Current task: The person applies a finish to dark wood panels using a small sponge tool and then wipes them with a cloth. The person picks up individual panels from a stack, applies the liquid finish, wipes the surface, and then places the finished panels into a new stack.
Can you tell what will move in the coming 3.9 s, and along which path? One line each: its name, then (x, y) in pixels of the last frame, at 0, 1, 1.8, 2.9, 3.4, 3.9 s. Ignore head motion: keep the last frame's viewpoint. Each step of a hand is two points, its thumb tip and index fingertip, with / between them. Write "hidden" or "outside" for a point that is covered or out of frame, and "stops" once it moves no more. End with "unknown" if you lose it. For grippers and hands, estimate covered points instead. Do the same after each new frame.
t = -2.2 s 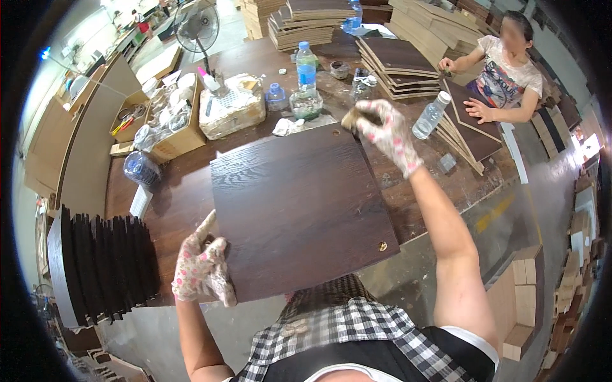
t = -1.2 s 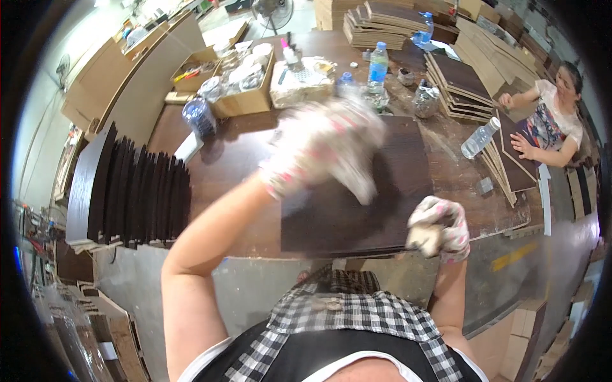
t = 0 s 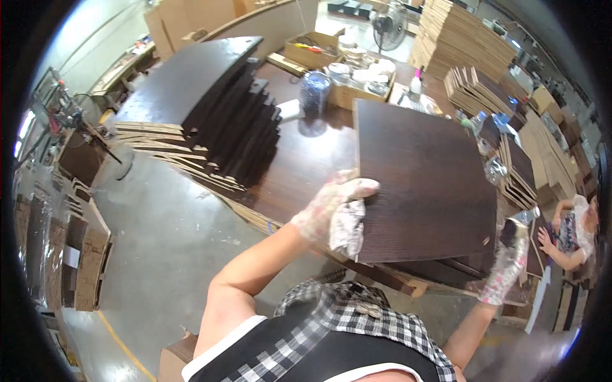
small yellow sponge with dark stain: (512, 230) (428, 208) (416, 138) (489, 283) (435, 258) (403, 244)
stained white cloth: (348, 227) (131, 202) (325, 264) (370, 241) (346, 235) (341, 236)
dark wood panel: (428, 183) (189, 72) stops
left hand: (360, 189)/(366, 192) (97, 139)/(108, 137) (328, 229)/(327, 239) (393, 205)/(393, 191) (355, 198)/(362, 195) (347, 200)/(357, 197)
right hand: (516, 240)/(518, 228) (438, 211)/(434, 196) (420, 140)/(418, 130) (490, 291)/(500, 279) (431, 262)/(451, 249) (398, 247)/(416, 233)

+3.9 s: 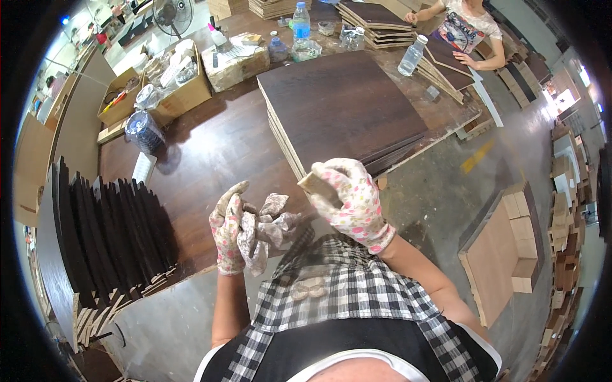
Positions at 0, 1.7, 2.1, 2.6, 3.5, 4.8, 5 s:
small yellow sponge with dark stain: (318, 187) (423, 111) (412, 126) (421, 96) (403, 86) (333, 194) (417, 147)
stained white cloth: (265, 229) (226, 176) (288, 190) (300, 172) hidden (283, 165) (281, 167)
dark wood panel: (339, 108) (339, 108) (342, 114) (356, 101) (277, 149) (345, 115) (339, 120)
left hand: (237, 197)/(244, 184) (213, 151)/(216, 149) (285, 160)/(279, 139) (301, 141)/(298, 127) (192, 143)/(186, 141) (286, 107)/(260, 96) (280, 111)/(256, 98)
right hand: (317, 193)/(318, 167) (430, 117)/(433, 96) (418, 129)/(420, 103) (429, 94)/(430, 76) (414, 84)/(408, 72) (348, 208)/(336, 188) (420, 156)/(422, 140)

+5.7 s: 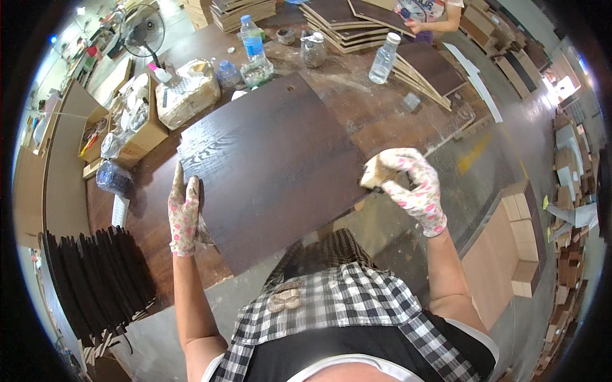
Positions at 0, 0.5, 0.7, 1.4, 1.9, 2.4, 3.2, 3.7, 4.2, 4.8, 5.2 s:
small yellow sponge with dark stain: (375, 175) (296, 54) (374, 135) (423, 162) (344, 149) (331, 162) (289, 118) (224, 225) (213, 254) (212, 111) (299, 70)
stained white cloth: (203, 234) (159, 235) (198, 217) (296, 140) (198, 253) (215, 264) (104, 342) outside (217, 316) (224, 277) (224, 259)
dark wood panel: (271, 167) (268, 167) (268, 167) (268, 167) (274, 162) (261, 175) (55, 312) (54, 300) stops
left hand: (196, 178)/(185, 164) (120, 214)/(115, 202) (183, 229)/(179, 183) (347, 179)/(368, 159) (177, 212)/(196, 219) (207, 232)/(217, 220) (76, 352)/(70, 342) (102, 376)/(105, 369) (191, 292)/(208, 296) (206, 248)/(210, 235) (212, 223)/(206, 202)
right hand: (385, 183)/(385, 162) (302, 53)/(301, 46) (390, 117)/(367, 116) (444, 158)/(426, 138) (354, 147)/(348, 123) (341, 159)/(333, 134) (309, 122)/(303, 98) (238, 223)/(219, 209) (217, 254)/(212, 245) (216, 108)/(210, 100) (304, 69)/(304, 60)

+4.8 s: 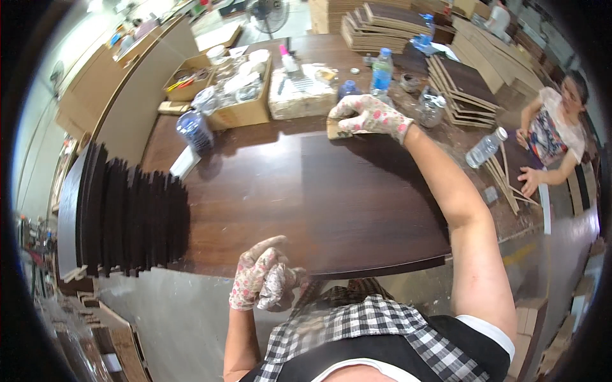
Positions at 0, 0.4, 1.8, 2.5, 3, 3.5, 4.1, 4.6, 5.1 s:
small yellow sponge with dark stain: (337, 128) (423, 130) (413, 261) (467, 257) (475, 266) (458, 230) (466, 207) (474, 203) (506, 161)
stained white cloth: (279, 284) (289, 269) (253, 254) (387, 202) (337, 111) (243, 219) (278, 217) (313, 247) (303, 242)
dark wood panel: (373, 201) (373, 201) (373, 201) (373, 201) (373, 201) (373, 201) (392, 205) (387, 207) (278, 201)
left hand: (276, 251)/(283, 240) (294, 233)/(296, 210) (220, 219)/(230, 200) (382, 239)/(401, 220) (341, 110)/(349, 101) (252, 189)/(254, 188) (338, 224)/(331, 208) (333, 215)/(330, 197) (235, 152)/(262, 150)
right hand: (344, 128)/(338, 116) (428, 132)/(430, 122) (414, 266)/(428, 254) (468, 263)/(482, 254) (476, 268)/(486, 259) (466, 237)/(478, 220) (473, 207)/(477, 189) (481, 202)/(482, 183) (532, 212)/(545, 137)

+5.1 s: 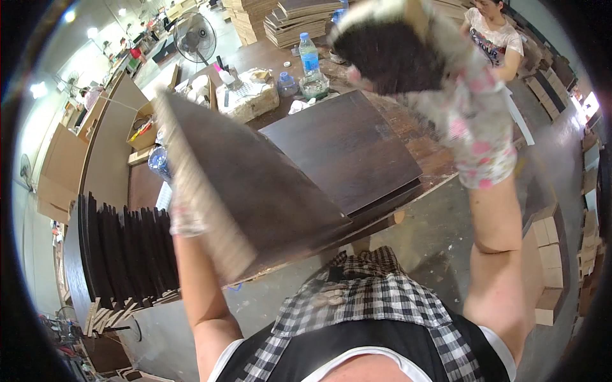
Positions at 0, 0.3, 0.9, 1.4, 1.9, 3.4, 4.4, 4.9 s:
small yellow sponge with dark stain: (387, 53) (412, 133) (358, 93) (278, 125) (382, 111) (408, 200) (272, 187) (341, 123)
stained white cloth: (282, 214) (278, 215) (270, 216) (273, 212) (271, 210) (276, 202) (238, 236) (253, 200)
dark wood panel: (251, 186) (258, 204) (335, 169) (332, 169) (336, 163) (335, 169) (319, 178) (319, 178)
left hand: (200, 151)/(222, 145) (186, 190)/(183, 178) (272, 169)/(260, 160) (268, 171)/(254, 155) (265, 167)/(263, 153) (272, 158)/(269, 146) (215, 212)/(219, 205) (243, 202)/(249, 162)
right hand: (434, 76)/(421, 20) (423, 128)/(419, 112) (360, 93)/(358, 82) (282, 121)/(277, 113) (390, 117)/(389, 103) (410, 207)/(419, 188) (278, 192)/(268, 185) (348, 124)/(342, 99)

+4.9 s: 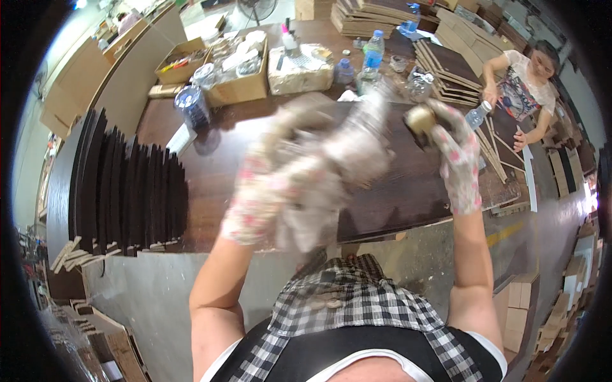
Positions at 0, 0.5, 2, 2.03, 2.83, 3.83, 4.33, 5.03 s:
small yellow sponge with dark stain: (420, 124) (470, 205) (392, 162) (388, 163) (312, 91) (459, 219) (332, 235) (450, 149)
stained white cloth: (330, 172) (392, 127) (244, 259) (244, 260) (272, 271) (311, 229) (302, 220) (373, 172)
dark wood panel: (378, 172) (378, 172) (222, 198) (221, 202) (231, 196) stops
left hand: (326, 171)/(331, 128) (411, 151)/(420, 141) (229, 242)/(229, 244) (231, 245)/(228, 243) (268, 240)/(272, 235) (310, 197)/(321, 179) (310, 200)/(324, 183) (370, 169)/(373, 145)
right hand: (428, 127)/(426, 103) (477, 210)/(482, 197) (401, 166)/(403, 141) (397, 166)/(399, 141) (315, 91)/(309, 81) (461, 227)/(468, 214) (326, 248)/(337, 221) (459, 152)/(458, 140)

